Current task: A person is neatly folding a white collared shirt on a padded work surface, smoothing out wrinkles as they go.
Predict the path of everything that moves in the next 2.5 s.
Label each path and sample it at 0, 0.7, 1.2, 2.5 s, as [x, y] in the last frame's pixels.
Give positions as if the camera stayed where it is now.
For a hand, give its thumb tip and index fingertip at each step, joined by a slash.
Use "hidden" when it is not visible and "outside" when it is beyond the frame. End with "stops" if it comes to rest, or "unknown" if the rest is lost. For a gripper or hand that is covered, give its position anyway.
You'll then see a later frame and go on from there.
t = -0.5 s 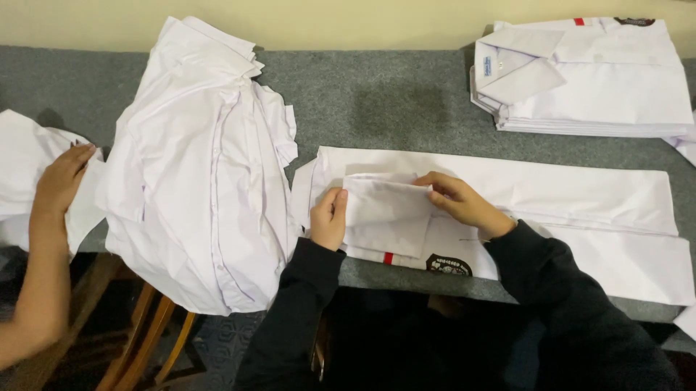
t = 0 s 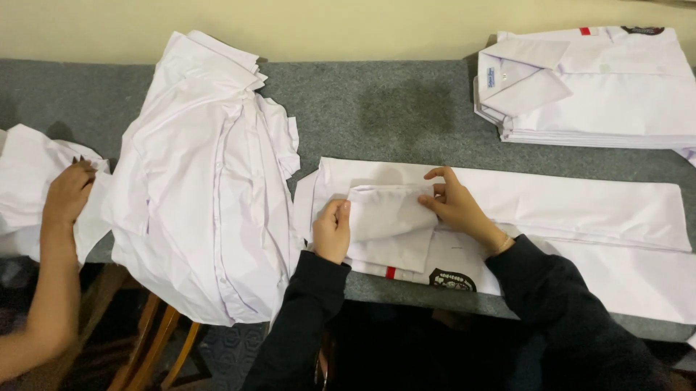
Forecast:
white collared shirt with red patch and black badge: [462, 239] [468, 234] [471, 232] [477, 230]
left hand: [345, 202]/[347, 204] [346, 192]/[342, 197] [350, 193]/[350, 191] [382, 195]/[384, 182]
right hand: [422, 200]/[431, 182] [426, 185]/[435, 176] [422, 191]/[424, 188] [394, 208]/[394, 178]

